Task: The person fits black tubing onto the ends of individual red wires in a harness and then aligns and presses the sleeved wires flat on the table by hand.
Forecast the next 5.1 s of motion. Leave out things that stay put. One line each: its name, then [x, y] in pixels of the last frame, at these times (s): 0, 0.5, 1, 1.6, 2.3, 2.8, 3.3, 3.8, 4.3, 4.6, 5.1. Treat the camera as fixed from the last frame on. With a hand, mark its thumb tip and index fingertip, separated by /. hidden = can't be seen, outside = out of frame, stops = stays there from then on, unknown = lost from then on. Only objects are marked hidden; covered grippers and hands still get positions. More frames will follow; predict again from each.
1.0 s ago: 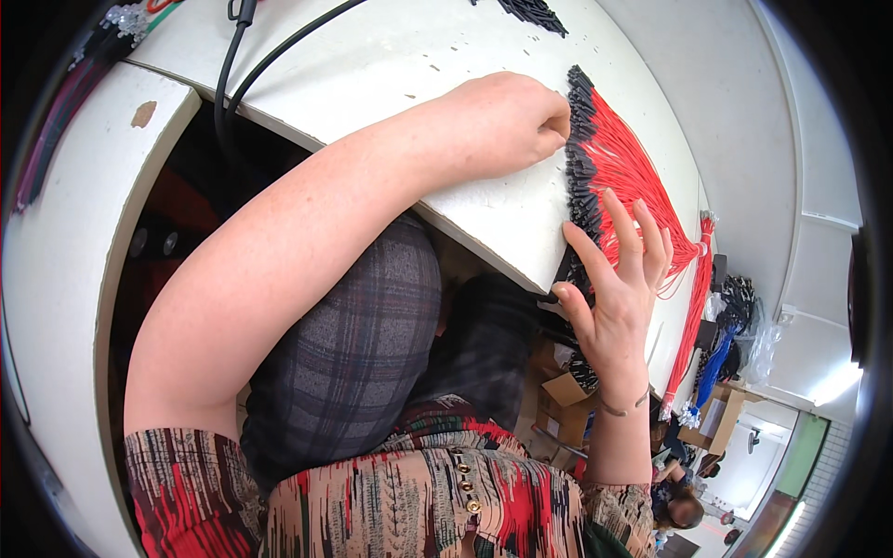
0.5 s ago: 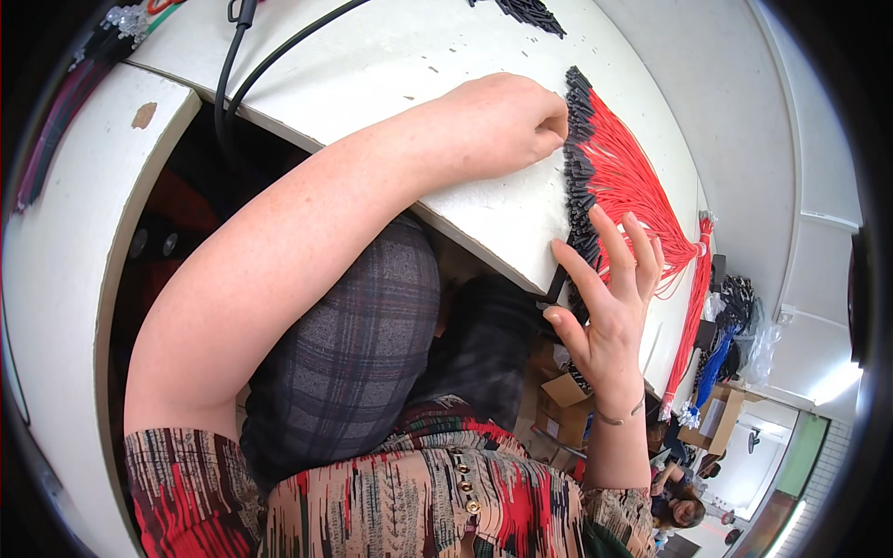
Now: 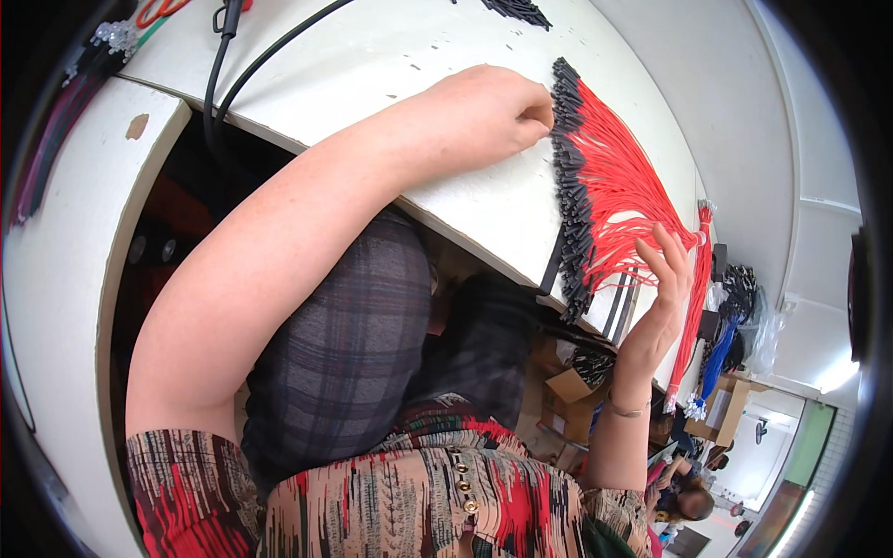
left hand: [542, 127]/[533, 120] [533, 121]/[531, 117] [525, 118]/[527, 113] [528, 119]/[527, 115] [530, 117]/[529, 113] [529, 120]/[526, 116] [521, 116]/[517, 113] [509, 115]/[503, 114] [504, 106]/[496, 111] [359, 21]/[363, 33] [485, 155]/[487, 129]
right hand: [669, 294]/[639, 243] [657, 296]/[626, 257] [624, 321]/[604, 269] [513, 334]/[546, 279] [515, 313]/[552, 264] [614, 292]/[617, 259] [635, 283]/[633, 264] [608, 254]/[617, 236] [615, 244]/[620, 231] stops

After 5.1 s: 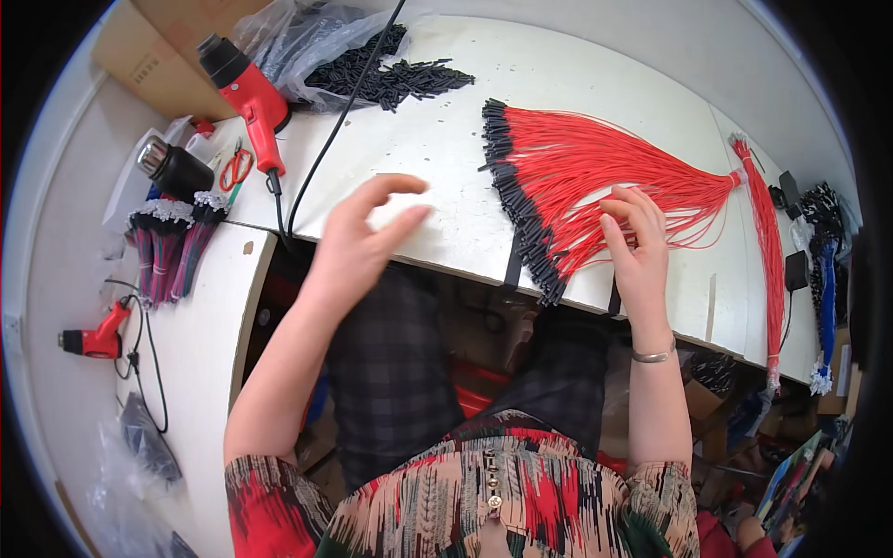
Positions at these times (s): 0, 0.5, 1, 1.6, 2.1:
left hand: [418, 210]/[421, 193] [521, 255]/[524, 188] [521, 250]/[524, 179] [484, 194]/[470, 150] [351, 149]/[354, 132]

